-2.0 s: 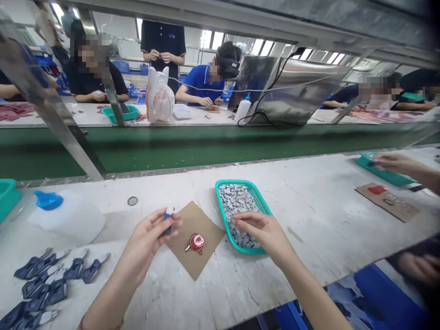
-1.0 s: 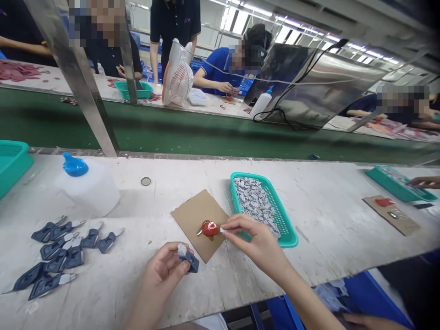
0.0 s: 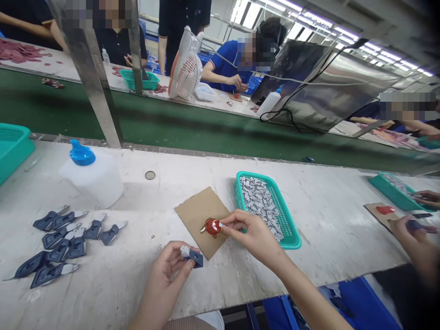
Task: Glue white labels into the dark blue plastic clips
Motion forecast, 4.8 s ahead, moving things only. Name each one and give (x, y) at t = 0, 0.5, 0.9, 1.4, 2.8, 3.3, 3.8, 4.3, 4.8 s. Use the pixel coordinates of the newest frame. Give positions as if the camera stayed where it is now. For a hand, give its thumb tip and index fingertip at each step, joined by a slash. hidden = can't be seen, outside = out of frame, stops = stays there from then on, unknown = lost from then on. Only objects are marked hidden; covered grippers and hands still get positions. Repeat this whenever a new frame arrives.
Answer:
dark blue plastic clip: (194, 257) (196, 258) (192, 257) (192, 261) (191, 264) (178, 257) (131, 237) (121, 239) (123, 233)
small white label: (221, 225) (209, 250) (199, 258) (198, 262) hidden hidden hidden hidden hidden
left hand: (194, 255)/(192, 253) (194, 256)/(191, 252) (194, 257)/(192, 254) (194, 261)/(192, 258) (192, 264)/(191, 257) (180, 248)/(173, 236) (144, 234)/(127, 213) (130, 235)/(129, 223) (204, 192)/(209, 193)
right hand: (220, 225)/(220, 226) (211, 251)/(210, 250) (198, 261)/(198, 259) (197, 267)/(200, 262) (197, 253)/(200, 256) (238, 244)/(226, 242) (259, 222)/(254, 223) (260, 221)/(257, 220) (270, 219)/(260, 217)

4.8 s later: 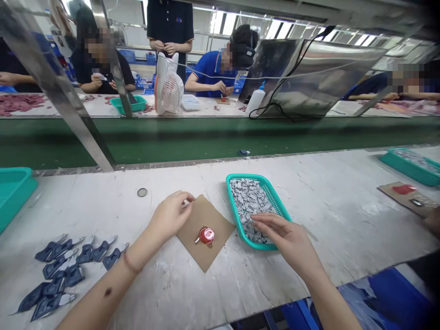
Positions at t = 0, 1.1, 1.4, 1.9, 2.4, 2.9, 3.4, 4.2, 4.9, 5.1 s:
dark blue plastic clip: (245, 152) (216, 153) (185, 178) (156, 280) (120, 262) (127, 262) (172, 268) (173, 272) (169, 287) (169, 296)
small white label: (253, 220) (238, 225) (212, 230) (207, 231) (209, 232) (205, 251) (194, 268) (194, 272) (197, 288) (198, 294)
left hand: (188, 202)/(194, 202) (215, 152)/(215, 153) (186, 178)/(186, 178) (175, 283)/(178, 274) (78, 210)/(103, 205) (127, 260)/(135, 240) (191, 273)/(198, 265) (192, 274)/(199, 267) (192, 285)/(196, 275) (197, 294)/(198, 283)
right hand: (255, 220)/(249, 219) (243, 227)/(234, 223) (219, 231)/(210, 233) (211, 231)/(204, 238) (212, 230)/(205, 233) (206, 249)/(201, 250) (195, 267)/(189, 269) (192, 272)/(191, 270) (194, 269)/(188, 268) (201, 270)/(183, 272)

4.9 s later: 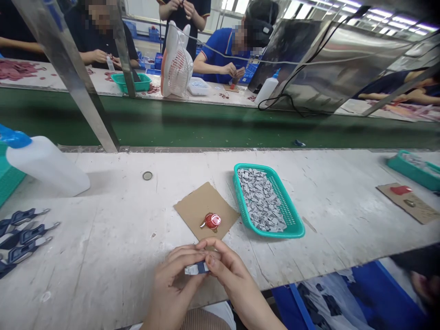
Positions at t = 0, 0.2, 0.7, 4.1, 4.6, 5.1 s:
dark blue plastic clip: (199, 268) (203, 276) (201, 275) hidden hidden hidden
dark blue plastic clip: (300, 143) (300, 143) (300, 143) (249, 140) (209, 174) (190, 242)
small white label: hidden hidden hidden hidden (312, 232) (315, 241)
left hand: (204, 266)/(209, 258) (211, 275)/(213, 265) (206, 274)/(210, 264) (261, 137)/(258, 135) (212, 171)/(213, 169) (192, 240)/(189, 236)
right hand: (209, 252)/(200, 250) (217, 253)/(198, 254) (209, 261)/(196, 255) unknown

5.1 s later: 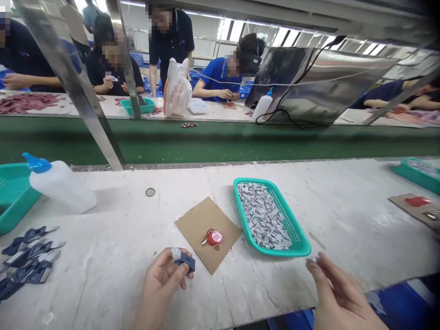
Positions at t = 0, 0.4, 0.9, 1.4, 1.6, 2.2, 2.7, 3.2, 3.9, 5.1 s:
dark blue plastic clip: (184, 260) (193, 274) (192, 273) (191, 273) (191, 272) (193, 271) (190, 271) (190, 274) (193, 290) (192, 293)
small white label: (316, 259) (224, 239) (213, 235) (212, 234) (216, 234) (208, 257) (195, 270) (194, 273) hidden hidden
left hand: (189, 258)/(187, 254) (195, 276)/(197, 270) (194, 272)/(197, 268) (194, 274)/(196, 269) (195, 273)/(196, 270) (194, 273)/(195, 267) (194, 274)/(195, 269) (194, 277)/(195, 272) (196, 289)/(196, 286) (196, 293)/(196, 288)
right hand: (303, 264)/(305, 255) (227, 240)/(221, 237) (217, 233)/(209, 237) (217, 232)/(210, 237) (219, 232)/(213, 235) (210, 255)/(206, 256) (197, 270)/(191, 272) (195, 273)/(191, 273) (197, 291)/(199, 283) (195, 281)/(193, 271)

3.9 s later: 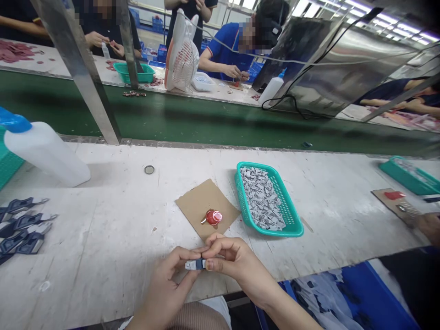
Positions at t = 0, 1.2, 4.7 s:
dark blue plastic clip: (307, 144) (307, 144) (224, 138)
left hand: (199, 263)/(200, 260) (201, 266)/(201, 262) (221, 134)/(220, 134)
right hand: (203, 265)/(205, 258) (204, 257)/(199, 247) (269, 223)/(263, 215)

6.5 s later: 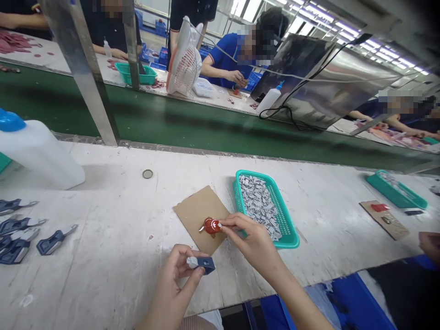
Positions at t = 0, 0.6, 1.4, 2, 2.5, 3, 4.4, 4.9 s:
dark blue plastic clip: (203, 264) (200, 261) (212, 263) (212, 265) (212, 263) (213, 265) (212, 274) (212, 268)
small white label: (219, 225) (223, 226) (224, 259) (227, 256) (230, 255) (224, 261) (220, 274) (225, 267)
left hand: (203, 263)/(197, 261) (200, 261)/(201, 256) (211, 264)/(213, 256) (212, 264)/(215, 254) (211, 262)/(214, 254) (213, 265)/(214, 258) (209, 276)/(218, 267) (211, 267)/(211, 258)
right hand: (223, 222)/(218, 226) (225, 226)/(222, 226) (224, 260)/(221, 255) (227, 254)/(222, 251) (230, 252)/(225, 248) (225, 261)/(221, 257) (221, 274)/(224, 283) (231, 270)/(226, 271)

